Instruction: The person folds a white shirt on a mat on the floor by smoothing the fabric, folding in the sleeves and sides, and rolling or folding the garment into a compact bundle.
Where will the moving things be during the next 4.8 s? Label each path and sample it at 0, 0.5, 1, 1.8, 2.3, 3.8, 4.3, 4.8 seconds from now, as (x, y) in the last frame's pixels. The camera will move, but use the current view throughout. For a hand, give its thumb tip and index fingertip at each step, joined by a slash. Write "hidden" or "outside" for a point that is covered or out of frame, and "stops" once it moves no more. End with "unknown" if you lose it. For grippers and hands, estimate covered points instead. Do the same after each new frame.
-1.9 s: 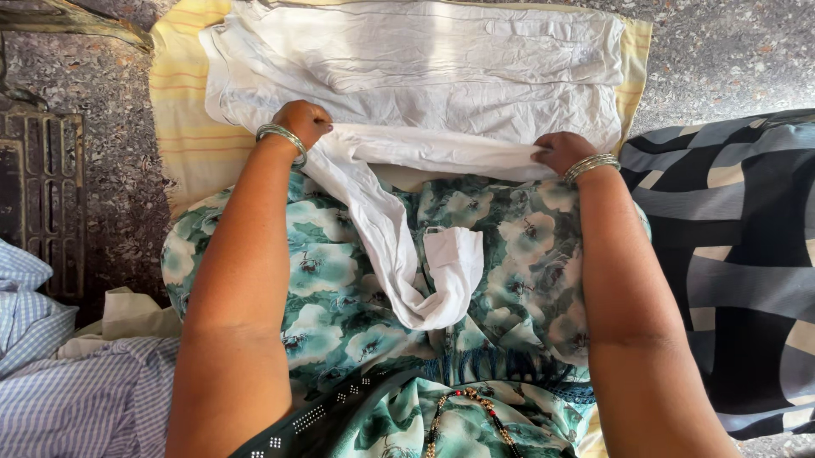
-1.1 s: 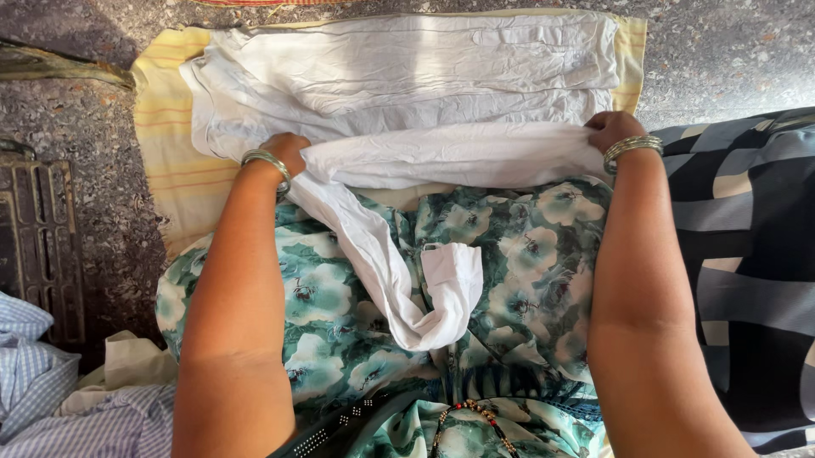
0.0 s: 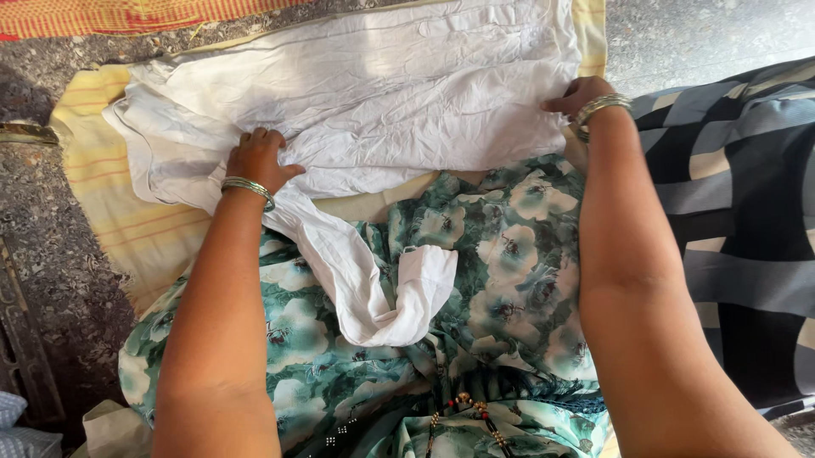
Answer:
white long-sleeved shirt: (363, 107) (361, 112) (369, 136) (351, 108) (342, 82) (337, 92) (346, 94) (347, 96)
left hand: (300, 170)/(282, 145) (276, 163)/(291, 150) (342, 243)/(332, 208) (232, 160)/(239, 145) (240, 95)/(223, 88) (366, 131)/(337, 100) (298, 115)/(261, 86) (290, 100)/(257, 87)
right hand: (547, 104)/(566, 109) (603, 70)/(602, 83) (597, 209)/(597, 183) (599, 60)/(599, 59) (554, 18)/(560, 18) (379, 105)/(398, 69) (482, 54)/(521, 40) (348, 149)/(348, 136)

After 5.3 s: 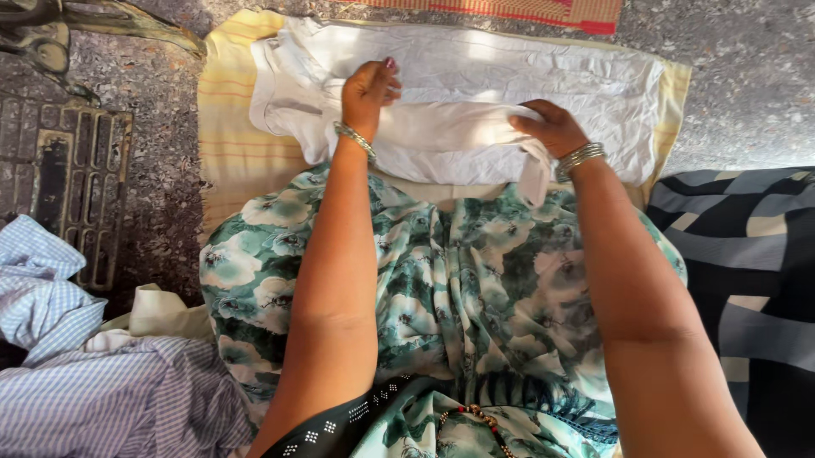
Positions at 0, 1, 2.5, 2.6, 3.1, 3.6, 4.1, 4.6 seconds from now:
left hand: (392, 68)/(398, 79) (329, 115)/(337, 104) (383, 114)/(377, 100) (381, 108)/(375, 97) (341, 82)/(343, 77) (338, 79)/(341, 68) (334, 121)/(344, 116) (346, 122)/(330, 96)
right hand: (517, 122)/(516, 113) (630, 121)/(634, 73) (613, 90)/(611, 76) (622, 96)/(624, 67) (612, 117)/(597, 102) (596, 124)/(607, 113) (653, 128)/(638, 114) (631, 102)/(640, 107)

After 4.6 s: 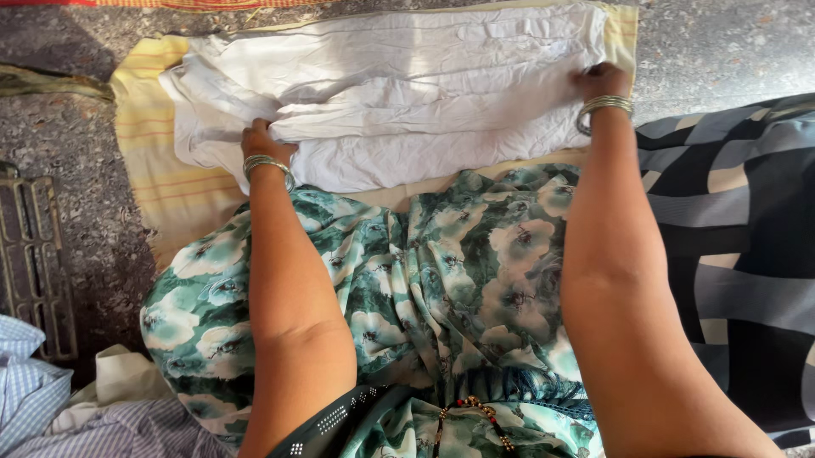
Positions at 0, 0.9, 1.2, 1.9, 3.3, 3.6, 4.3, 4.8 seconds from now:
white long-sleeved shirt: (392, 100) (405, 101) (408, 101) (432, 97) (424, 97) (418, 95) (398, 96) (396, 89)
left hand: (289, 146)/(267, 122) (311, 157)/(301, 131) (304, 158)/(296, 130) (267, 127)/(270, 107) (301, 177)/(280, 143) (302, 152)/(287, 148) (310, 126)/(300, 107) (282, 111)/(274, 122)
right hand: (573, 75)/(584, 78) (611, 61)/(628, 55) (648, 64)/(651, 51) (626, 53)/(643, 38) (576, 93)/(589, 93) (591, 92)/(606, 80) (323, 76)/(336, 83) (307, 105)/(307, 89)

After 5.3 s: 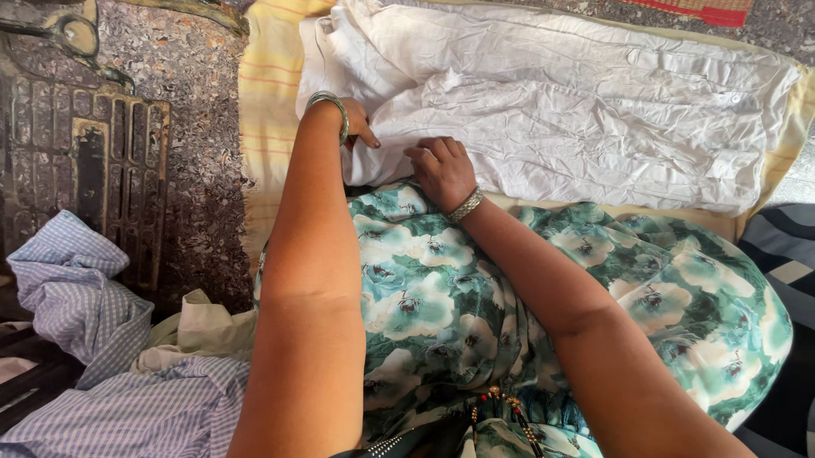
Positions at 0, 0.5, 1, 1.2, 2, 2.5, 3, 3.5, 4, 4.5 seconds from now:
white long-sleeved shirt: (535, 107) (536, 104) (529, 106) (532, 107) (528, 107) (528, 100) (516, 107) (523, 112) stops
left hand: (378, 148)/(357, 142) (361, 103)/(344, 94) (429, 88)/(412, 76) (436, 76)/(421, 76) (415, 69)/(407, 69) (425, 47)/(413, 43) (462, 132)/(430, 100) (395, 108)/(352, 98) (453, 109)/(419, 79) (422, 84)/(411, 84)
right hand: (416, 165)/(409, 154) (407, 156)/(413, 153) (427, 150)/(426, 143) (423, 147)/(422, 139) (423, 155)/(425, 151) (429, 160)/(426, 150) (546, 132)/(583, 111) (613, 118)/(667, 109) stops

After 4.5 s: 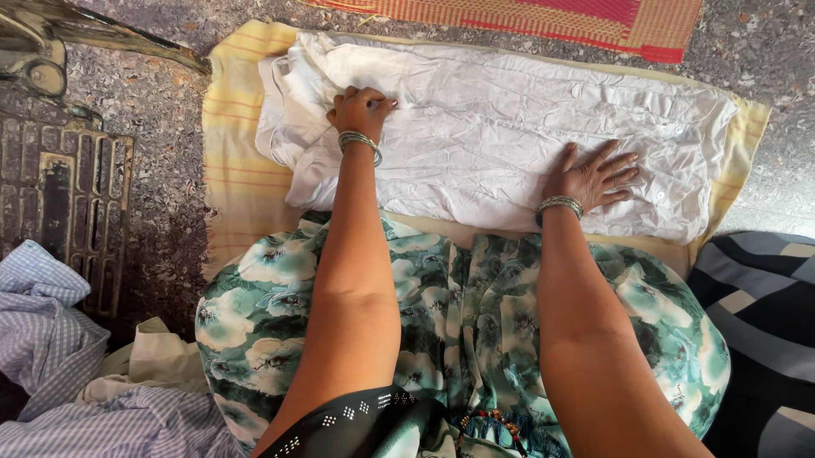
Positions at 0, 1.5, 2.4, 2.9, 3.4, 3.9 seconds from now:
white long-sleeved shirt: (486, 135) (494, 146) (491, 140) (505, 142) stops
left hand: (392, 106)/(382, 105) (332, 143)/(298, 127) (300, 189)/(284, 186) (309, 150)/(312, 138) (276, 133)/(273, 137) (336, 138)/(322, 136)
right hand: (572, 144)/(620, 139) (550, 146)/(612, 141) (426, 166)/(447, 127) (408, 179)/(422, 130) (404, 194)/(398, 186) (400, 198)/(404, 195)

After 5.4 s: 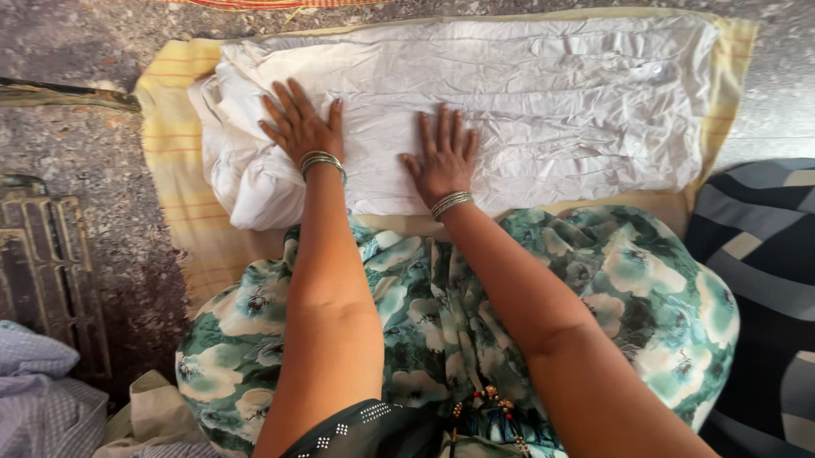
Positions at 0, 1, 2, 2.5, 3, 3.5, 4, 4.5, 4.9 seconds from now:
white long-sleeved shirt: (452, 120) (430, 126) (448, 126) (446, 125) (446, 127) (449, 131) (450, 118) (447, 124) (434, 115)
left hand: (341, 101)/(289, 78) (427, 127)/(395, 92) (305, 128)/(295, 126) (412, 116)/(396, 93) (323, 124)/(280, 104) (480, 152)/(460, 106) (400, 120)/(351, 101) (439, 130)/(409, 95) (372, 113)/(318, 103)
right hand: (399, 153)/(421, 108) (525, 115)/(576, 89) (535, 112)/(585, 89) (529, 108)/(579, 85) (532, 111)/(581, 90) (542, 112)/(595, 91) (559, 94)/(615, 77) (566, 100)/(618, 76) (593, 95)/(631, 74)

